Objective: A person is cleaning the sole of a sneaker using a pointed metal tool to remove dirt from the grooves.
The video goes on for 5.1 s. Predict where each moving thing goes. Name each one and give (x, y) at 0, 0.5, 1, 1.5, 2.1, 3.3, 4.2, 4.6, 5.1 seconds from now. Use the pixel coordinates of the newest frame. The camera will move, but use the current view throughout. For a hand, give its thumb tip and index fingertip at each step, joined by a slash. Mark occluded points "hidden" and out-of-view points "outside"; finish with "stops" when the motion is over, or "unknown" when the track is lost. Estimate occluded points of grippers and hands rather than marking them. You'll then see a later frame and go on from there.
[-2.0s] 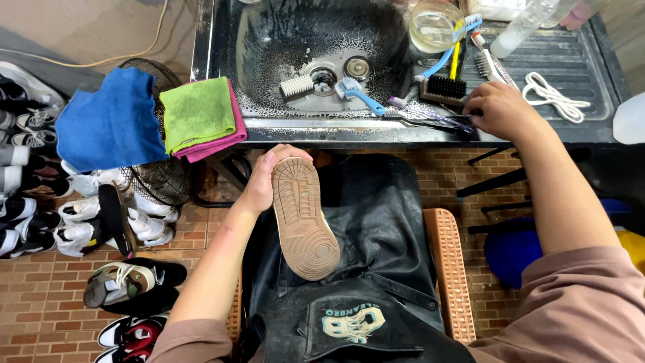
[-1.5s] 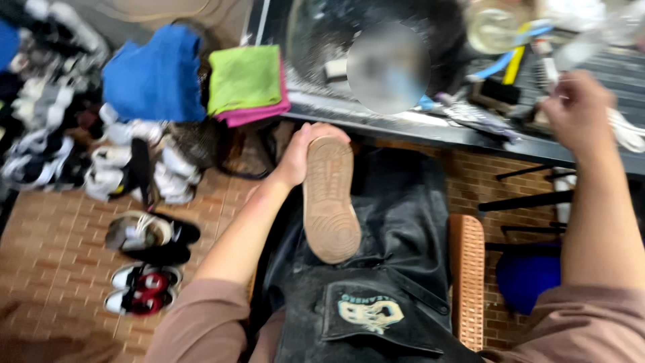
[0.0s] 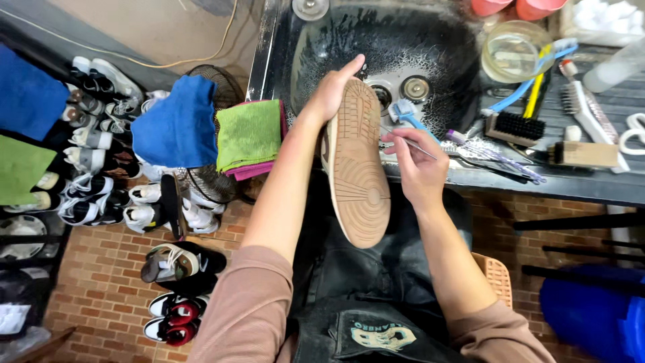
brown sneaker with tan sole: (358, 163) (360, 160) (359, 160) (364, 162) (367, 165) (367, 167) (372, 169) stops
thin pointed metal pick: (411, 144) (409, 129) (407, 124) (404, 127) (405, 120) (403, 118) (407, 113) stops
left hand: (364, 53)/(362, 102) (365, 59)/(350, 103) (363, 60)/(348, 103) (366, 63)/(358, 105) (367, 69)/(372, 103) (374, 76)/(374, 104) (378, 79)/(374, 103) (375, 80)/(371, 106) (380, 82)/(374, 109)
right hand: (399, 135)/(393, 134) (394, 125)/(391, 123) (393, 117)/(384, 123) (389, 120)/(386, 123) (393, 116)/(389, 118) (393, 118)/(389, 116) (398, 115)/(391, 114) (399, 119)/(392, 118) (404, 112)/(398, 110)

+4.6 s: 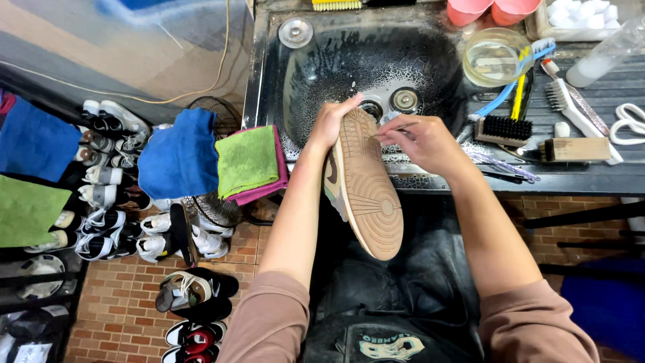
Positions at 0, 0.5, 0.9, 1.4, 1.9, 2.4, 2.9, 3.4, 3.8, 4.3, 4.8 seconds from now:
right hand: (386, 134)/(378, 134) (389, 127)/(384, 126) (387, 131)/(381, 131) (386, 130)/(379, 130) (384, 130)/(384, 135) (382, 131)/(379, 129) (384, 132)/(384, 136) (382, 126)/(378, 125) stops

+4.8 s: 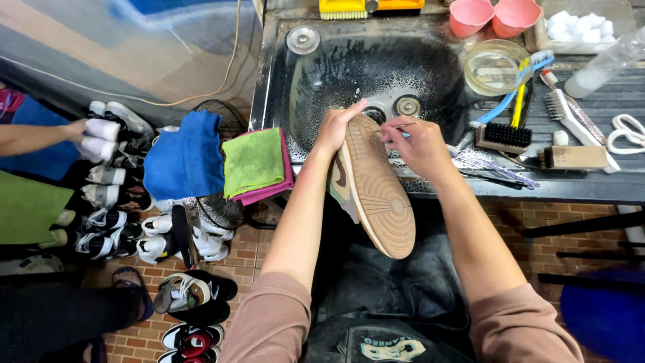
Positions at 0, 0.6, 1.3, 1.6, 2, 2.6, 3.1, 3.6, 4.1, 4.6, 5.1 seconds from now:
thin pointed metal pick: (397, 126) (397, 123) (401, 124) (402, 123) (402, 126) (400, 128) hidden hidden hidden (405, 120) (410, 145)
left hand: (367, 106)/(367, 129) (366, 107)/(366, 128) (366, 106)/(368, 127) (367, 106)/(368, 127) (367, 105)/(368, 126) (367, 106)/(368, 126) (359, 109)/(367, 100) (360, 109)/(361, 133) (380, 113)/(387, 109) (371, 105)/(374, 113) (371, 105)/(372, 123)
right hand: (386, 127)/(383, 127) (394, 126)/(389, 126) (389, 125)/(386, 125) (389, 122)/(386, 121) (387, 123)/(385, 123) (392, 123)/(389, 125) (390, 131)/(386, 128) (399, 120)/(395, 124) (412, 124)/(410, 126) (397, 120)/(396, 123) (402, 146)/(398, 151)

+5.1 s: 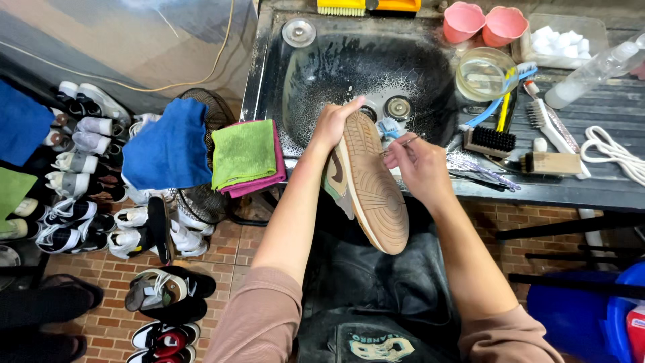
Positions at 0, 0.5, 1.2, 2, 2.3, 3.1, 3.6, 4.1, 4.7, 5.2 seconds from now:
brown sneaker with tan sole: (369, 183) (371, 182) (371, 183) (374, 180) (378, 180) (356, 290) (358, 318) (350, 227) (350, 141) (343, 155)
thin pointed metal pick: (400, 145) (400, 138) (400, 153) (396, 139) (397, 134) (405, 285) (401, 314) (389, 209) (426, 117) (385, 136)
left hand: (363, 104)/(363, 122) (363, 105)/(361, 125) (362, 104)/(360, 124) (362, 109)/(359, 125) (361, 108)/(360, 123) (358, 195)/(374, 208) (356, 222)/(370, 238) (331, 128)/(349, 131) (281, 98)/(304, 91) (294, 141)/(294, 119)
right hand: (393, 145)/(389, 150) (389, 138)/(386, 141) (390, 147)/(388, 148) (384, 138)/(383, 139) (386, 135)/(385, 136) (386, 267)/(381, 264) (379, 283)/(378, 285) (369, 190)/(371, 194) (405, 107)/(403, 105) (368, 133)/(361, 128)

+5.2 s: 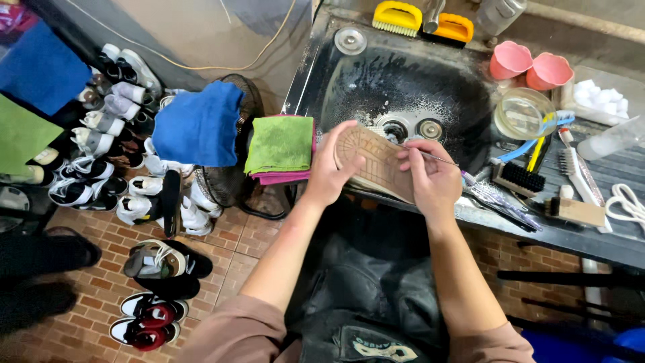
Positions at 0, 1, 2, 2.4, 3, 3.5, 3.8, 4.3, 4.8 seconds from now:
brown sneaker with tan sole: (388, 165) (397, 168) (403, 172) (396, 174) (394, 173) (396, 174) (397, 174) (400, 168) (399, 168)
thin pointed metal pick: (429, 155) (480, 173) (495, 195) (430, 157) (426, 155) (422, 157) (420, 154) (424, 150) (426, 141)
left hand: (346, 144)/(345, 122) (380, 195)/(354, 140) (386, 194)/(353, 141) (387, 197)/(357, 144) (385, 197)/(355, 146) (387, 197)/(357, 146) (386, 198)/(357, 145) (385, 188)/(355, 141) (386, 186)/(356, 138)
right hand: (413, 150)/(407, 144) (482, 155)/(473, 141) (494, 189)/(488, 170) (411, 154)/(408, 149) (409, 155)/(407, 154) (404, 160)/(403, 156) (400, 156)/(399, 150) (403, 149)/(402, 144) (404, 143)/(402, 139)

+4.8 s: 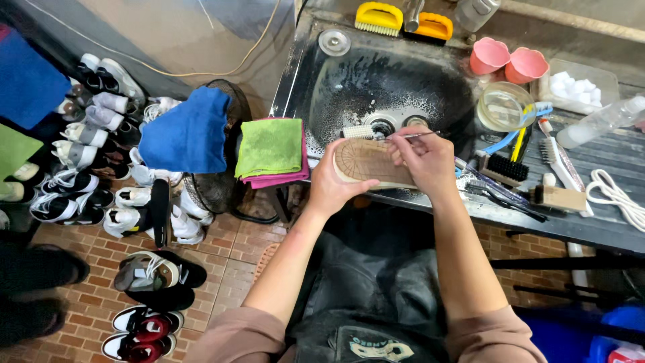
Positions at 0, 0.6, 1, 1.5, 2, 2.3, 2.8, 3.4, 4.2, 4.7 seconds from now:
thin pointed metal pick: (414, 135) (391, 142) (394, 145) (397, 134) (393, 142) (388, 128) (399, 142) (398, 143) (394, 140) (402, 149)
right hand: (393, 138)/(391, 135) (375, 149)/(373, 149) (376, 147)/(375, 147) (386, 139)/(386, 136) (383, 142)/(381, 141) (378, 138)/(376, 139) (390, 141)/(391, 137) (386, 141)/(381, 138) (385, 143)/(381, 141) (383, 152)/(384, 151)

